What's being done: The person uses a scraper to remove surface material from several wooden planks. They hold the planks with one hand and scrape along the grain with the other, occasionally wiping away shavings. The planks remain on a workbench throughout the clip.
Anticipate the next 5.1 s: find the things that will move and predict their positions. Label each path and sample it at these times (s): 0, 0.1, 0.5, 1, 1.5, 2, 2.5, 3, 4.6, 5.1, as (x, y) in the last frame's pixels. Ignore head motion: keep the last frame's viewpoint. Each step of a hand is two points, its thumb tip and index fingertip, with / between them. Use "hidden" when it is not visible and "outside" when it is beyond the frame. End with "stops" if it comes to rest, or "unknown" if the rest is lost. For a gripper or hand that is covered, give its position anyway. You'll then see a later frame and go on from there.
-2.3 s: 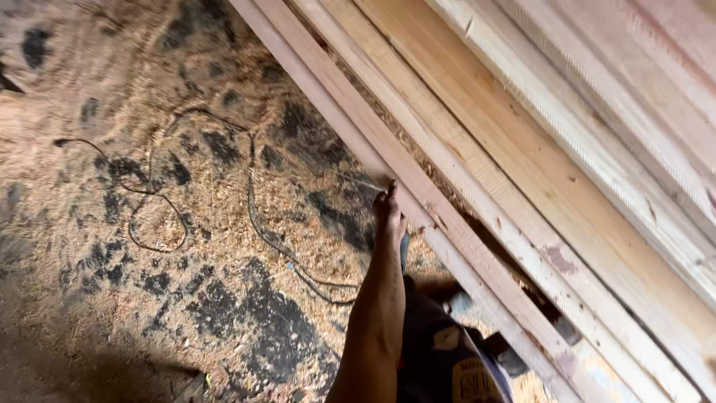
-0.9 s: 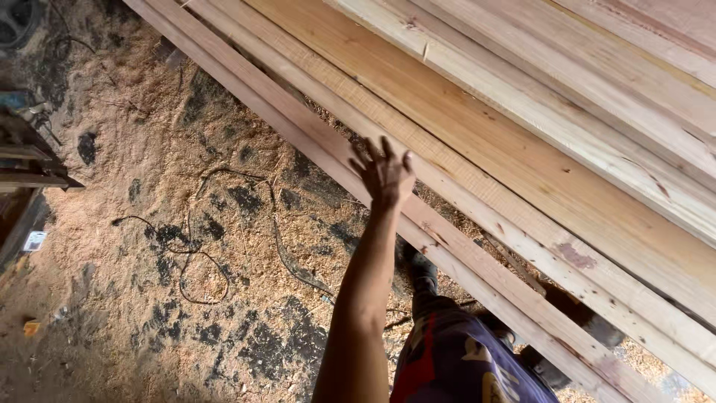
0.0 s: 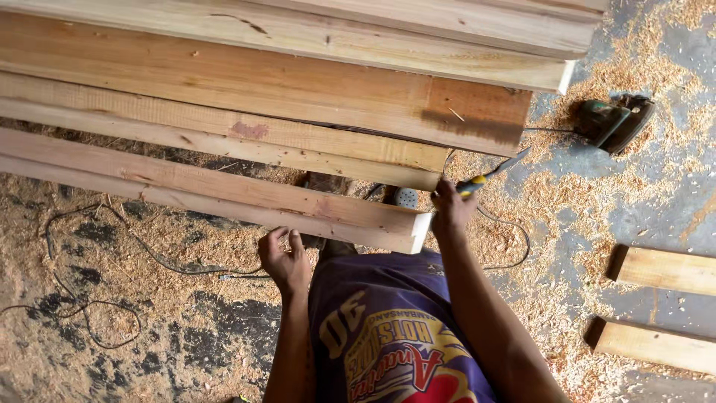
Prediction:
wide chisel with yellow and black handle: (488, 176) (477, 177) (467, 174) (471, 184) (460, 182) (484, 228) (534, 206) (540, 37) (527, 174) (512, 189)
narrow pale yellow plank with saw marks and a reddish stain: (218, 131) (218, 131) (219, 134) (211, 150) (213, 147) (246, 165) (277, 183) (350, 194) hidden hidden
left hand: (294, 231)/(289, 232) (304, 225)/(299, 226) (309, 210)/(303, 212) (359, 190)/(356, 191) (363, 166)/(344, 187) (341, 184)/(318, 193) (412, 177)/(409, 189) (357, 189)/(326, 196) unknown
right hand: (443, 175)/(461, 174) (434, 171)/(449, 173) (432, 172)/(440, 182) (454, 186)/(447, 200) (449, 178)/(439, 195) (482, 268)/(485, 253) (527, 259)/(529, 226) (527, 73)/(533, 64) (514, 166)/(488, 172) (536, 207)/(505, 179)

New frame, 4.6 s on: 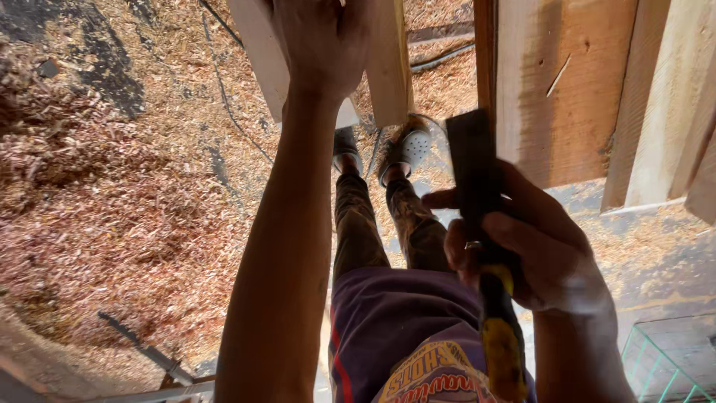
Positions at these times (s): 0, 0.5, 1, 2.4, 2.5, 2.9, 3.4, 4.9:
wide chisel with yellow and black handle: (488, 241) (439, 219) (424, 198) (405, 144) (404, 159) (420, 184) (413, 180) (416, 155)
narrow pale yellow plank with saw marks and a reddish stain: hidden hidden hidden (363, 50) (369, 39) (379, 50) (385, 41) outside
right hand: (494, 220)/(463, 186) (430, 257)/(449, 205) (418, 231)/(431, 189) (394, 176)/(408, 128) (388, 194)/(410, 141) (406, 230)/(435, 187) (397, 221)/(427, 173) (402, 194)/(427, 144)

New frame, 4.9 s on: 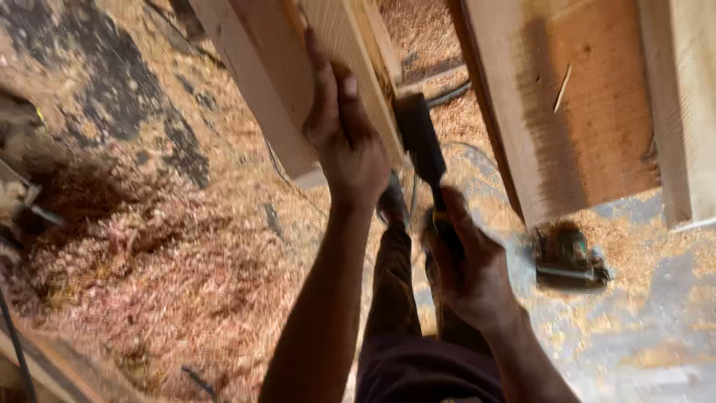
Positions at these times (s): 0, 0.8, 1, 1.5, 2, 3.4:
wide chisel with yellow and black handle: (435, 188) (448, 201) (454, 228) (430, 221) (453, 216) (432, 182)
right hand: (429, 230)/(444, 176) (451, 258)/(457, 206) (459, 277)/(463, 227) (424, 264)/(442, 216) (455, 264)/(464, 214) (444, 235)/(444, 190)

